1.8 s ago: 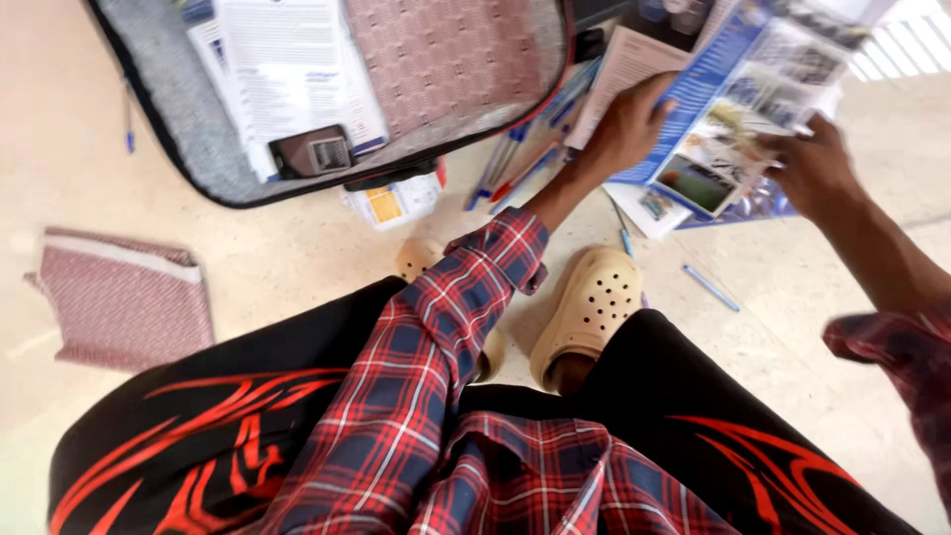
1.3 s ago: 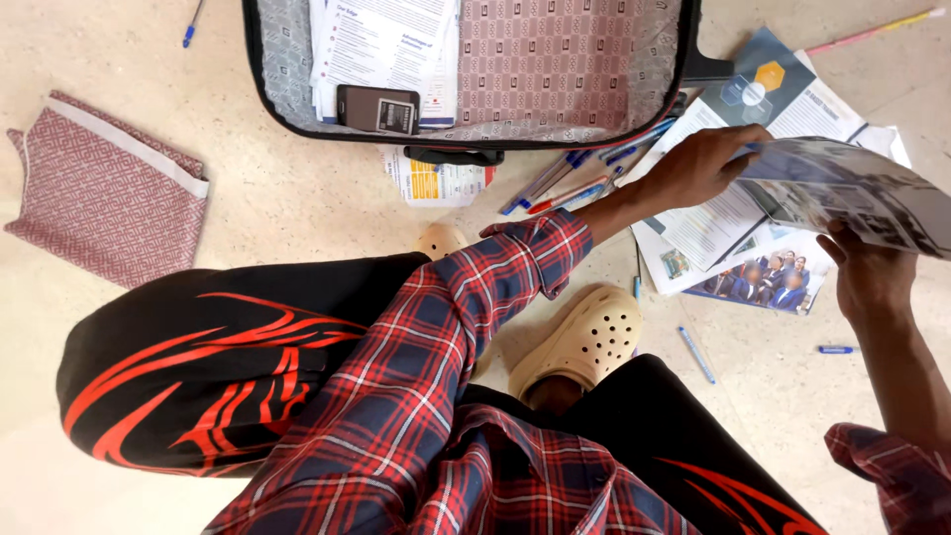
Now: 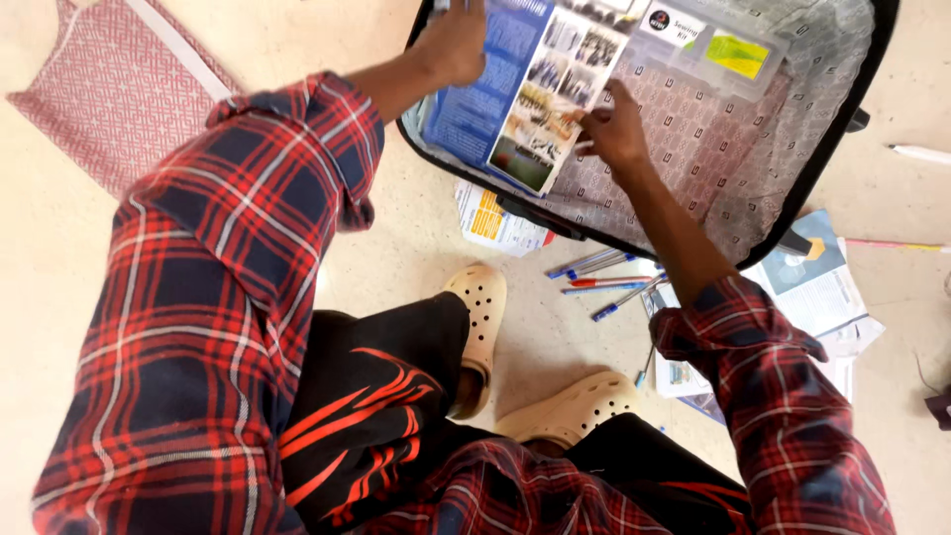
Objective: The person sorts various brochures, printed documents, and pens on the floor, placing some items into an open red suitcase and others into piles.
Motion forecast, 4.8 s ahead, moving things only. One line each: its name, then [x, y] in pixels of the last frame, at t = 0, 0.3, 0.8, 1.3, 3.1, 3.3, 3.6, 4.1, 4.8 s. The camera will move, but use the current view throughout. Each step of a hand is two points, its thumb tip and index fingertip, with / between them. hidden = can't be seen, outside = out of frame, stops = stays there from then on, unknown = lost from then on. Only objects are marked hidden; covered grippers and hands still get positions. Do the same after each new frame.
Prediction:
blue infrastructure brochure with photo collage: [523, 77] [521, 65] [516, 55] [582, 60] [582, 60] [582, 60] [582, 60] [582, 60] hidden
white text brochure with hexagon graphic: [802, 282] [802, 282] [802, 282] [802, 282] [891, 335] [938, 276] [756, 117] [556, 25] [500, 34]
left hand: [471, 76]/[469, 13] [457, 129]/[484, 77] [476, 128]/[496, 83] [724, 243]/[731, 236] [845, 322]/[903, 300] [860, 242]/[927, 216] [656, 61]/[642, 58] [474, 1]/outside [446, 128]/[463, 86]
right hand: [581, 112]/[600, 80] [556, 136]/[577, 105] [612, 128]/[625, 93] [847, 297]/[853, 300] [852, 360]/[848, 348] [903, 327]/[903, 317] [787, 202]/[796, 173] [586, 77]/[596, 60] [528, 147]/[528, 121]

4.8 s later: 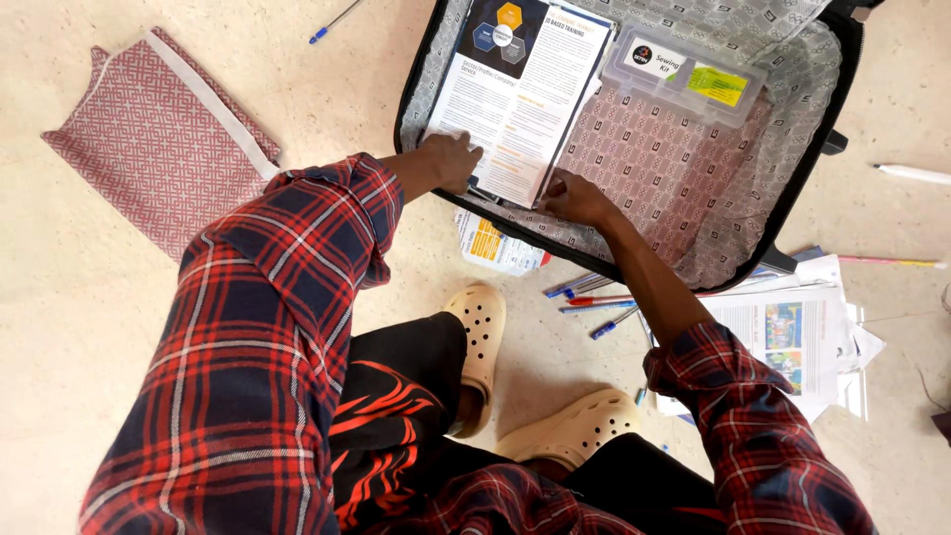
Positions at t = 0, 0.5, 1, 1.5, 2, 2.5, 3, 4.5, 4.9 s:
white text brochure with hexagon graphic: [517, 98] [516, 89] [536, 115] [536, 115] [536, 115] [536, 115] [536, 115] hidden hidden
white pages with colorful event photos: [765, 345] [765, 345] [765, 345] [765, 345] [762, 397] [763, 408] [823, 413] [532, 59] [528, 70]
left hand: [462, 189]/[479, 146] [458, 182]/[466, 156] [646, 252]/[652, 234] [770, 458]/[793, 435] [735, 395]/[756, 363] [750, 401]/[752, 385] [785, 401]/[783, 376] [462, 91]/[449, 57] [459, 122]/[447, 63]
right hand: [543, 207]/[543, 179] [545, 212]/[554, 184] [800, 257]/[815, 208] [781, 478]/[789, 466] [745, 469]/[735, 464] [765, 474]/[752, 467] [872, 523]/[885, 488] [572, 129]/[589, 98] [576, 154]/[598, 119]

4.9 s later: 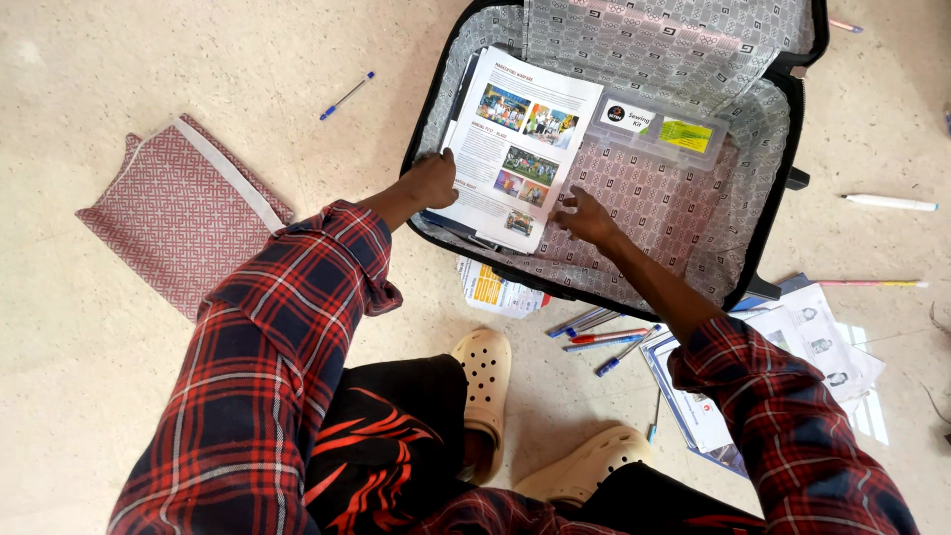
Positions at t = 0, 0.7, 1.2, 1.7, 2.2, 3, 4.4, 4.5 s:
white pages with colorful event photos: [513, 149] [510, 143] [546, 120] stops
white sheets with three portraits and photo column: [780, 357] [780, 357] [780, 357] [780, 357] [781, 368] [784, 380] [943, 320] [895, 281]
left hand: [453, 193]/[442, 148] [463, 206]/[477, 160] [648, 294]/[696, 271] [728, 366]/[752, 343] [709, 360]/[723, 330] [711, 368]/[720, 340] [879, 286]/[893, 261] [834, 254]/[853, 221]
right hand: [552, 216]/[571, 186] [617, 235]/[633, 188] [843, 349]/[881, 320] [775, 470]/[781, 459] [765, 442]/[770, 439] [780, 433]/[775, 429] [941, 392]/[938, 381] [902, 353]/[889, 355]

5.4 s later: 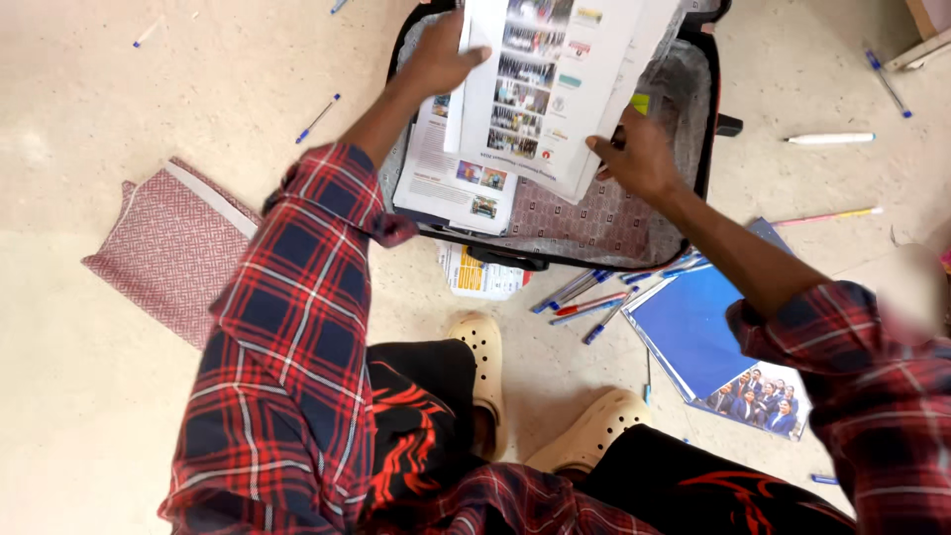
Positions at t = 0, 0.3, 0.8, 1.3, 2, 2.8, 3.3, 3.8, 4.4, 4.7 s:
white sheets with three portraits and photo column: [550, 67] [500, 98] [466, 123] [469, 117] [468, 122] [464, 121] [465, 120] [459, 102] [459, 86] [459, 86]
right hand: [592, 140]/[602, 117] [525, 160]/[531, 148] [497, 164]/[515, 150] [503, 180]/[514, 149] [505, 174]/[526, 129] [500, 154]/[529, 106] [503, 176]/[525, 134] [574, 161]/[573, 147] [798, 290]/[795, 280] [741, 348]/[745, 343]

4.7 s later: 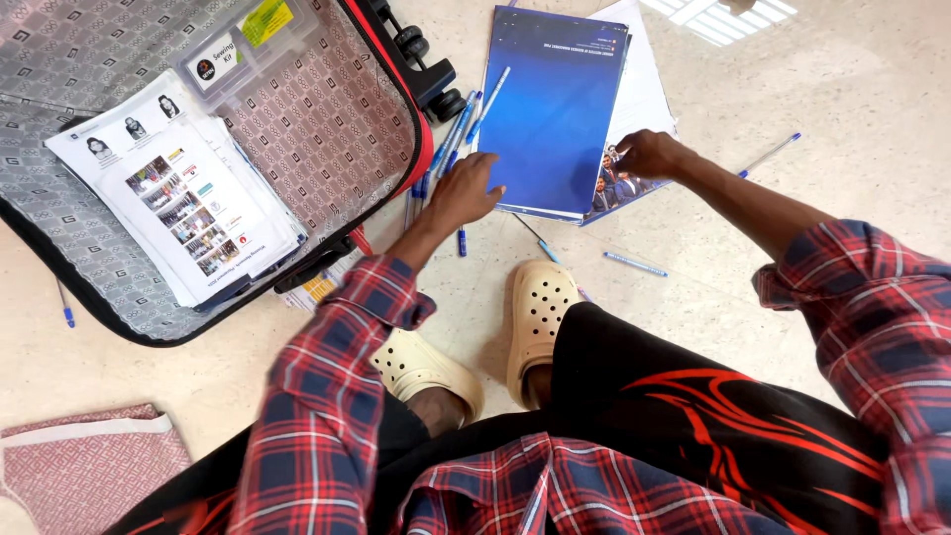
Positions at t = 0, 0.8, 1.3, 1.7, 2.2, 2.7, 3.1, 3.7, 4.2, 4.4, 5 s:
glossy blue booklet: [551, 111] [569, 108] [572, 117] [573, 114] [574, 107] [598, 82] [568, 107] [569, 113] [577, 113] [579, 106] [567, 80]
left hand: [502, 189]/[491, 158] [514, 200]/[497, 165] [513, 190]/[495, 161] [515, 188]/[495, 161] [519, 192]/[499, 162] [516, 191]/[499, 163] [486, 190]/[478, 160] [511, 192]/[495, 161] [524, 166]/[511, 146] [529, 143]/[522, 118] [506, 143]/[493, 106]
right hand: [613, 167]/[617, 154] [611, 163]/[615, 163] [609, 165]/[615, 171] [611, 159]/[614, 167] [606, 135]/[607, 134] [630, 117]/[640, 89] [639, 166]/[645, 153] [605, 181]/[613, 170] [599, 187]/[599, 178] [596, 178]/[600, 173] [619, 120]/[610, 101]

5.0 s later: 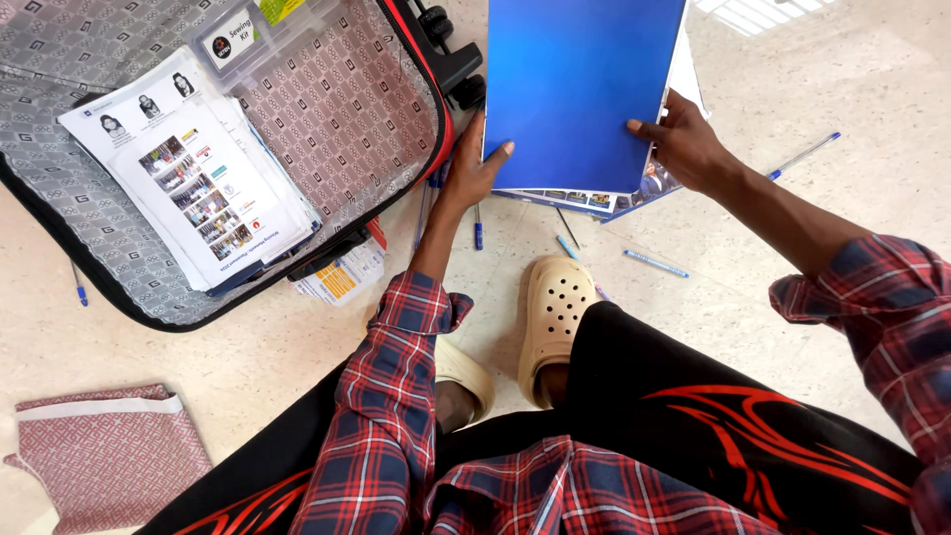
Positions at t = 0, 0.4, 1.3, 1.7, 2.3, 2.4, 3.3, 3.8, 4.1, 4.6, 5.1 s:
glossy blue booklet: [580, 77] [574, 33] [172, 194] [195, 199] [172, 211] [176, 213] [177, 207] [169, 186] [140, 199] stops
sheet with grid of headshots: [580, 198] [580, 198] [580, 198] [580, 198] [580, 198] [580, 198] [580, 198] [580, 198] [580, 198] [580, 198] [514, 135]
left hand: [514, 143]/[501, 104] [485, 118]/[463, 54] [179, 262]/[179, 263] [217, 254]/[203, 251] [221, 274]/[170, 237] [222, 274]/[178, 241] [238, 280]/[176, 238] [227, 260]/[181, 226] [202, 226]/[188, 209] [464, 223]/[458, 190] [471, 207]/[449, 176]
right hand: [633, 121]/[625, 100] [621, 80]/[638, 37] [238, 224]/[227, 194] [257, 221]/[249, 204] [251, 222]/[227, 178] [254, 222]/[225, 177] [274, 242]/[240, 170] [279, 192]/[250, 127] [378, 114]/[383, 66] [593, 208]/[599, 189] [576, 201]/[582, 189]

